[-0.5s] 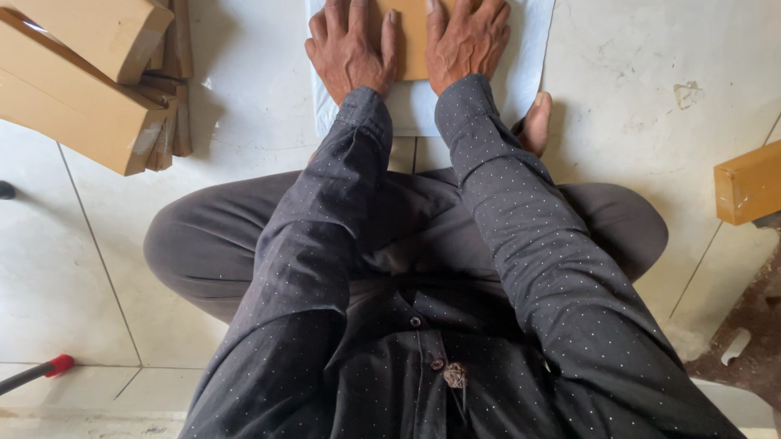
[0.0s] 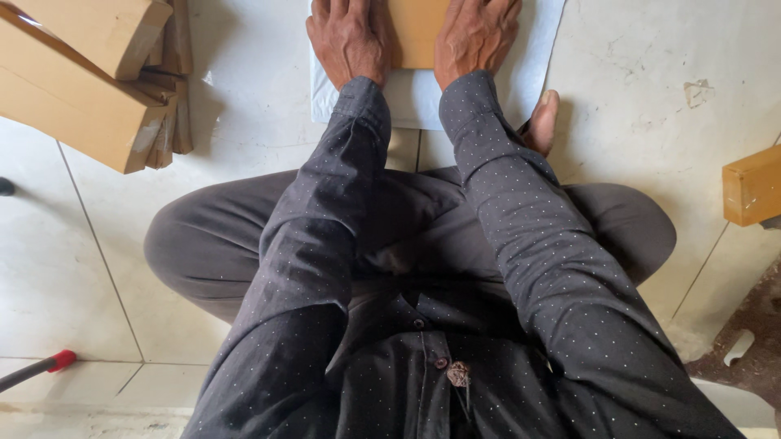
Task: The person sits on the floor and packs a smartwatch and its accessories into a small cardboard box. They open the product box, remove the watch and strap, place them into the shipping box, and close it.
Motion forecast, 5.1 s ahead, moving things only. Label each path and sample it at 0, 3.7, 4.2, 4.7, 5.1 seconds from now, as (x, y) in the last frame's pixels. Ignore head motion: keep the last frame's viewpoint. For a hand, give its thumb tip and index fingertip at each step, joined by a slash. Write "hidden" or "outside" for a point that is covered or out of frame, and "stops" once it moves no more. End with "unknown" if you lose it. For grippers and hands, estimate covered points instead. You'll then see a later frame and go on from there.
small brown cardboard box: (417, 27) (412, 11) (434, 6) (419, 8) (411, 37)
left hand: (379, 0)/outside outside outside (363, 23)/outside (400, 30)/outside
right hand: outside outside outside outside (417, 25)/outside

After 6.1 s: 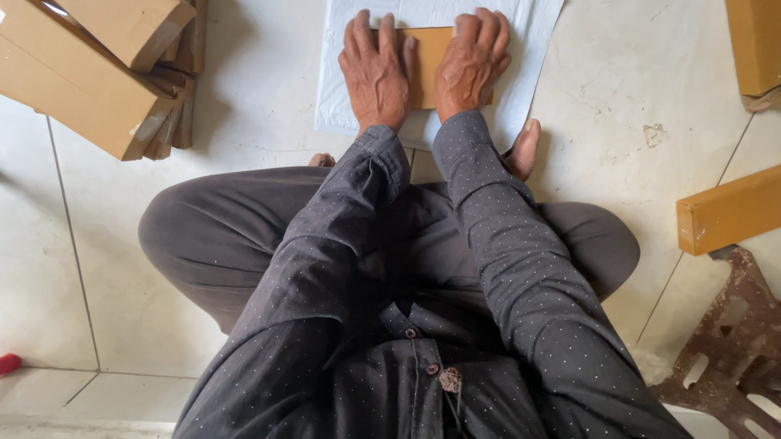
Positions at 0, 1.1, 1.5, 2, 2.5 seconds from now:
small brown cardboard box: (427, 67) (224, 43) (59, 48) stops
white padded mailer: (436, 17) (436, 17) (439, 82) (437, 65) (439, 67)
left hand: (407, 40)/(387, 16) (242, 78)/(251, 80) (222, 65)/(212, 72) (373, 153)/(390, 124) (372, 147)/(396, 119)
right hand: (456, 37)/(462, 21) (415, 83)/(402, 84) (429, 135)/(439, 115) (429, 148)/(430, 108) (412, 132)/(427, 102)

